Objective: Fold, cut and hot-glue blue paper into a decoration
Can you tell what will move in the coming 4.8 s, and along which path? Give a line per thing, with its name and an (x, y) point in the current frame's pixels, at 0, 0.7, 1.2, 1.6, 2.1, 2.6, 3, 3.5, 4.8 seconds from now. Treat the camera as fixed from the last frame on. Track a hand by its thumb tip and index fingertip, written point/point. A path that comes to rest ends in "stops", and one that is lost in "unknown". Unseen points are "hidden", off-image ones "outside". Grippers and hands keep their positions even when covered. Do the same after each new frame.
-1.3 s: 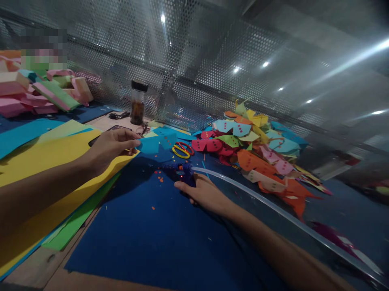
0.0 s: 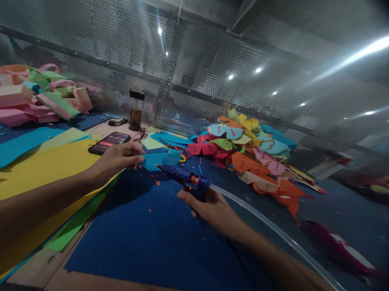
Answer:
blue hot glue gun: (189, 179) (182, 185) (181, 185) (181, 185) (181, 185) (177, 189) stops
folded blue paper cutout: (160, 160) (167, 167) (167, 167) (168, 167) (169, 167) (169, 169) (169, 169) (169, 170) (168, 167)
left hand: (150, 159)/(145, 156) (154, 165)/(150, 162) (154, 166)/(150, 163) (154, 166)/(150, 163) (154, 166)/(150, 163) (153, 166)/(149, 164) (152, 166)/(149, 164) (153, 167)/(149, 164) (153, 164)/(148, 162)
right hand: (177, 191)/(183, 196) (175, 193)/(186, 198) (175, 193)/(183, 196) (176, 193)/(185, 196) (176, 194)/(184, 196) (181, 197)/(180, 190) (182, 199)/(180, 191) (180, 200)/(177, 193) (179, 197)/(181, 193)

